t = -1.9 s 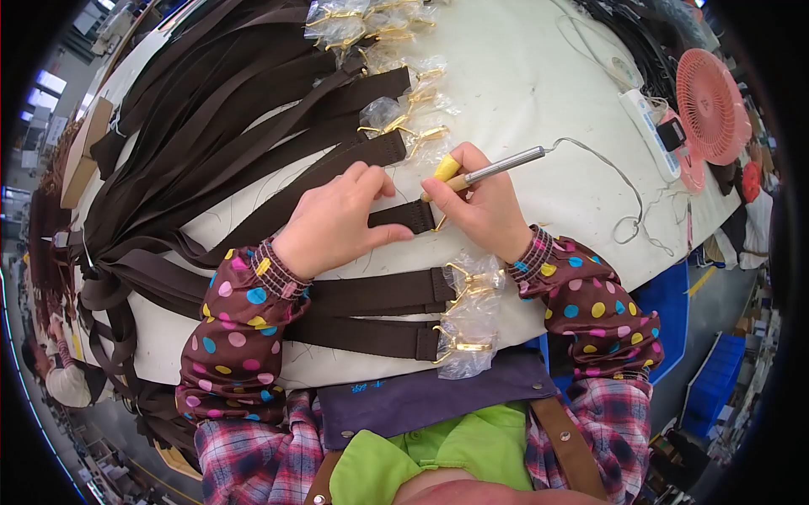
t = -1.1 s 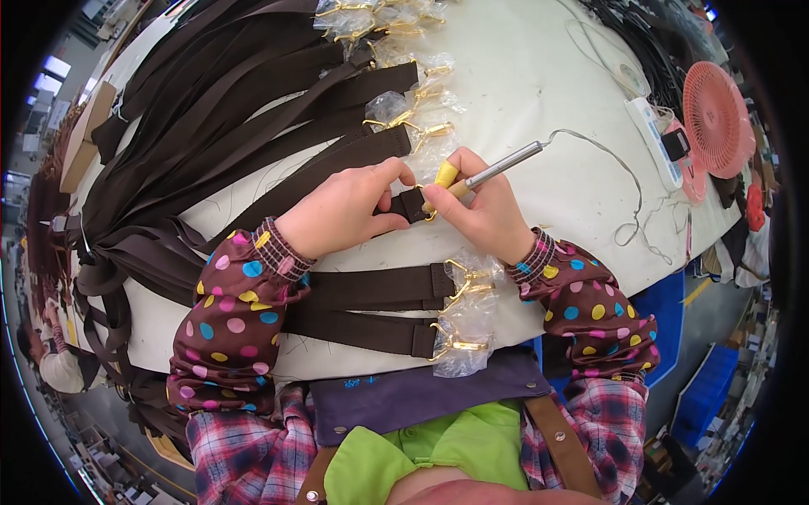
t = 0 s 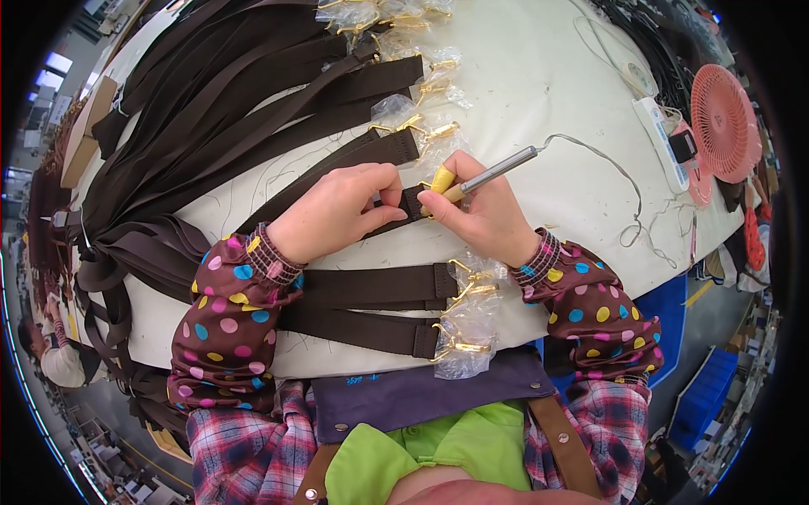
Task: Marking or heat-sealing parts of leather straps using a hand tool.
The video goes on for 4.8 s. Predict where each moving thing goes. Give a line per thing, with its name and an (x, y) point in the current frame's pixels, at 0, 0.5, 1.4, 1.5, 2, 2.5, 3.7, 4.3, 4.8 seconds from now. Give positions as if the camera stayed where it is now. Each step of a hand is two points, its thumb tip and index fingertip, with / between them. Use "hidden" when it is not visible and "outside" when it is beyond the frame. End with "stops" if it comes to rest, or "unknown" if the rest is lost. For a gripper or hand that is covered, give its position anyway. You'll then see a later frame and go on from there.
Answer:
dark brown strap with gold clasp: (406, 205) (406, 204) (396, 220) (396, 220) (393, 219) (399, 215) (401, 218) stops
left hand: (402, 213)/(387, 203) (401, 215)/(386, 202) (408, 208)/(405, 196) (408, 207)/(406, 195) (410, 204)/(404, 195) (405, 185)/(397, 186) (403, 195)/(395, 191) (409, 195)/(398, 199) (410, 194)/(399, 199)

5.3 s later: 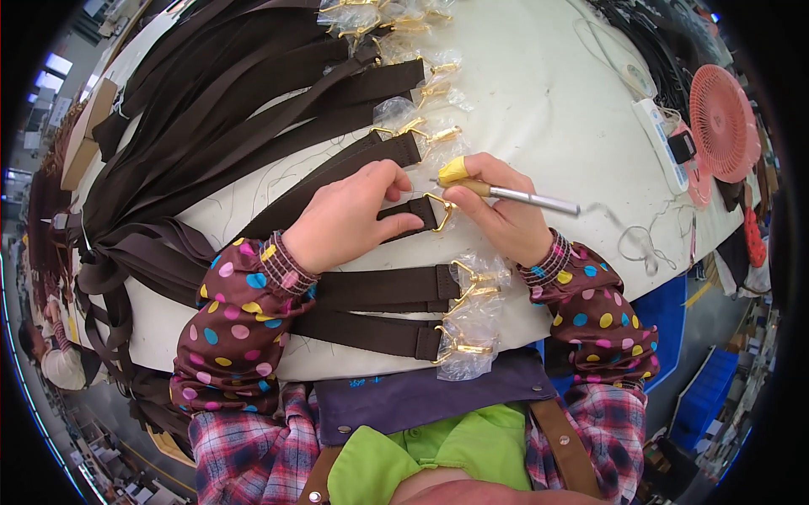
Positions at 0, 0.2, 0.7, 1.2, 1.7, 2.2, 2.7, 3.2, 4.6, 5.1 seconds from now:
corded heat-sealing pen: (508, 194) (487, 210) (500, 279) (468, 200) (483, 212) (483, 215) (496, 202) (485, 185) stops
dark brown strap with gold clasp: (407, 212) (407, 217) (393, 295) (387, 313) stops
dark brown strap with gold clasp: (386, 153) (386, 153) (386, 153) (399, 177) (400, 219) (408, 215) (418, 217) stops
left hand: (416, 214)/(398, 197) (414, 230)/(396, 203) (393, 241)/(387, 219) (388, 222)/(384, 202) (386, 245)/(382, 218) (404, 235)/(417, 193) (402, 237)/(397, 222) (402, 229)/(400, 217) stops
right hand: (445, 190)/(456, 177) (454, 210)/(457, 182) (463, 289)/(463, 267) (434, 199)/(444, 170) (454, 207)/(456, 190) (455, 214)/(449, 194) (442, 209)/(436, 187) (429, 203)/(449, 197) (428, 207)/(447, 201) (425, 210)/(446, 198)

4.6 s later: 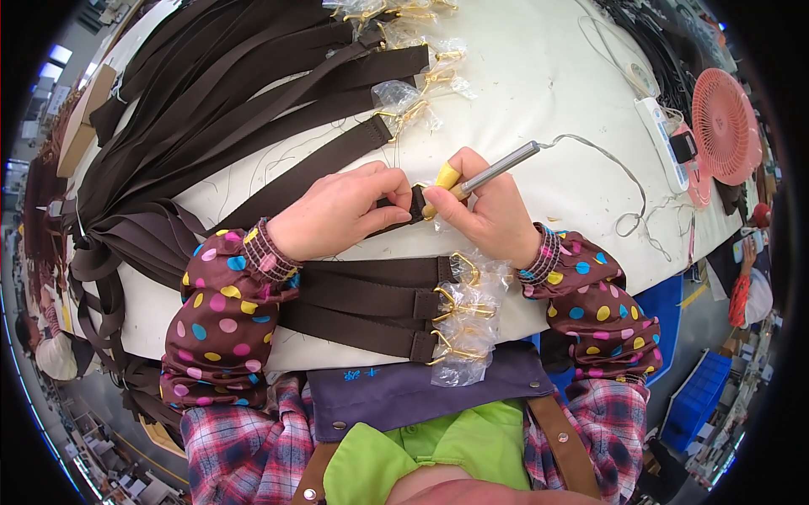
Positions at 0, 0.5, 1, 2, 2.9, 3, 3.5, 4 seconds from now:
dark brown strap with gold clasp: (415, 206) (414, 206) (414, 206) hidden (402, 217) (402, 217) (396, 216) (393, 217)

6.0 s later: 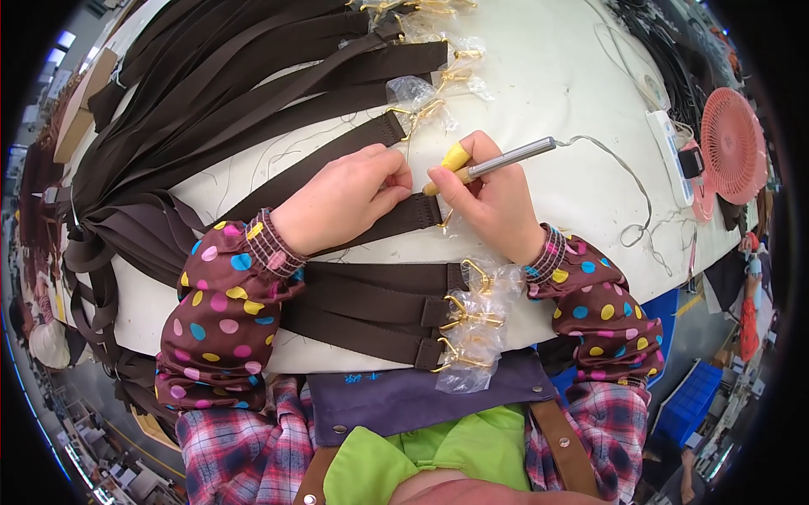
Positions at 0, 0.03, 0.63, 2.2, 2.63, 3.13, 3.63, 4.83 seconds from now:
corded heat-sealing pen: (492, 164) (491, 164) (490, 164) (496, 225) (505, 216) (506, 191) stops
dark brown strap with gold clasp: (404, 217) (404, 217) (405, 217) (415, 231) (428, 218) (428, 219) (429, 220) (420, 234)
left hand: (403, 194)/(399, 184) (404, 194)/(399, 184) (406, 190)/(400, 185) (385, 256)/(387, 243) (408, 239)/(401, 227) (411, 232)/(405, 222) (413, 233)/(405, 222) (422, 226)/(420, 216)
right hand: (430, 173)/(453, 167) (430, 173)/(453, 167) (428, 175)/(452, 166) (462, 240)/(468, 211) (461, 210)/(467, 182) (449, 211)/(464, 199) (446, 211)/(462, 199) (452, 206)/(467, 198)

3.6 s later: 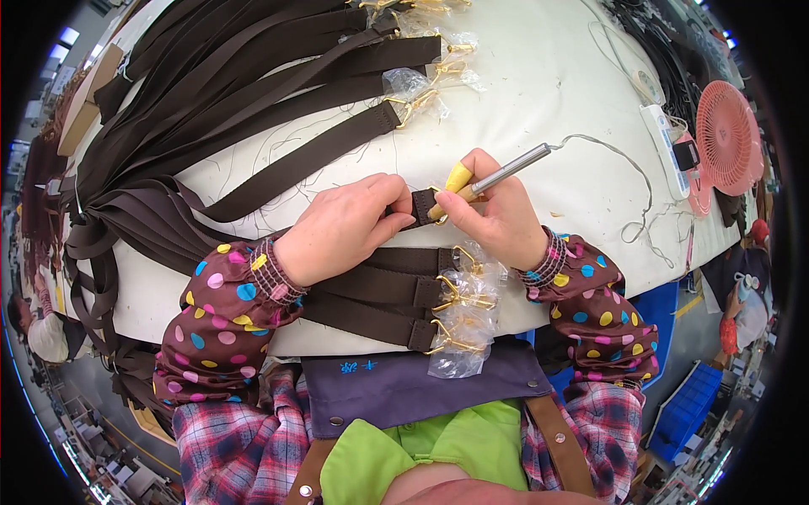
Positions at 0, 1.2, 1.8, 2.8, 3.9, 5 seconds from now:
corded heat-sealing pen: (493, 178) (498, 178) (500, 174) (490, 170) (495, 167) (514, 190)
dark brown strap with gold clasp: (421, 207) (411, 221) (404, 217) (403, 217) (403, 217) (388, 205)
left hand: (405, 220)/(397, 209) (414, 213)/(412, 203) (409, 193)/(403, 190) (407, 188)/(398, 187) (411, 188)/(403, 185) (371, 147)/(359, 116)
right hand: (437, 198)/(453, 187) (443, 192)/(458, 186) (441, 185)/(459, 177) (432, 182)/(452, 171) (439, 176)/(458, 169) (477, 197)/(480, 175)

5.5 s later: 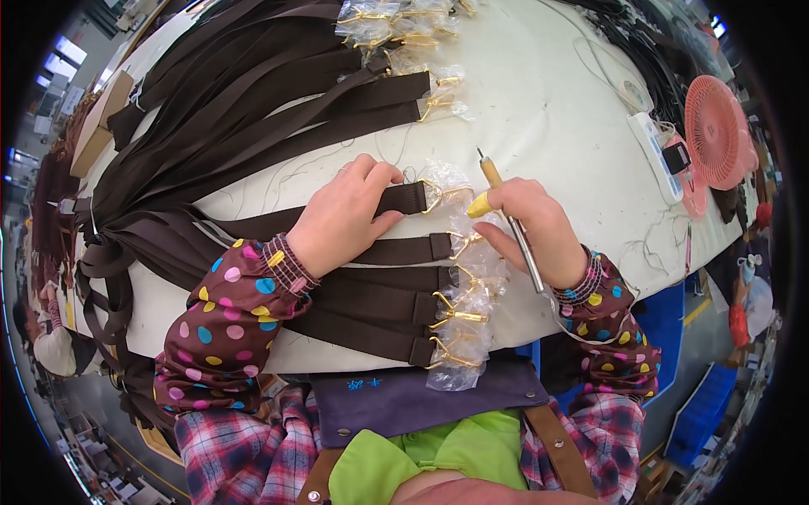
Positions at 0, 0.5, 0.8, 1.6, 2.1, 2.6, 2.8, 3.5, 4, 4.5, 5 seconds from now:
corded heat-sealing pen: (512, 221) (476, 176) (468, 183) (491, 173) (452, 179) (451, 177) (458, 170) (445, 179) (450, 183) (454, 188) (473, 175)
dark brown strap with gold clasp: (401, 198) (410, 199) (419, 199) (416, 185) (399, 193) (402, 190) (404, 185) (391, 196) (367, 207) (398, 200) (396, 198)
left hand: (395, 214)/(394, 183) (428, 217)/(415, 206) (418, 197)/(406, 196) (422, 212)/(421, 174) (401, 215)/(389, 189) (407, 207)/(392, 192) (404, 205)/(392, 197) (408, 211)/(396, 194) (330, 207)/(317, 195) (388, 227)/(382, 208) (384, 212)/(378, 203)
right hand: (481, 230)/(482, 207) (447, 182)/(454, 156) (441, 194)/(447, 160) (460, 172)/(464, 140) (430, 198)/(429, 159) (431, 184)/(423, 161) (433, 177)/(429, 158) (426, 189)/(425, 165) (425, 190)/(427, 172) (422, 203)/(425, 174) (416, 184)/(417, 166)

